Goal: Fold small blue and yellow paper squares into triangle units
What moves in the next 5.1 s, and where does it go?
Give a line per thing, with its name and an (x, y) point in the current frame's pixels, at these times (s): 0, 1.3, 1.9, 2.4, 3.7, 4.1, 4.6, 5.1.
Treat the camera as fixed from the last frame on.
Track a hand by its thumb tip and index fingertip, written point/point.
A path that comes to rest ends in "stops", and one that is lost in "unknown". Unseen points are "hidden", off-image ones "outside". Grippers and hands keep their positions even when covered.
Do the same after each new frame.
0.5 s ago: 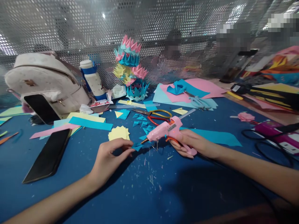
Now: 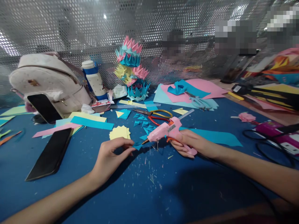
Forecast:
pink hot glue gun: (169, 130) (169, 132) (171, 136) (171, 134) stops
right hand: (174, 135)/(186, 148) (172, 136)/(185, 150) (172, 143)/(167, 151) (177, 134)/(175, 151) (175, 133)/(184, 151) stops

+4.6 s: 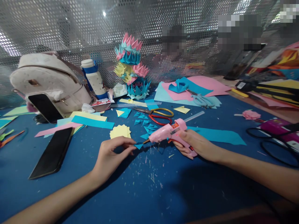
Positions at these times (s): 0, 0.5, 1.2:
right hand: (177, 131)/(186, 149) (176, 132)/(185, 150) (178, 134)/(169, 149)

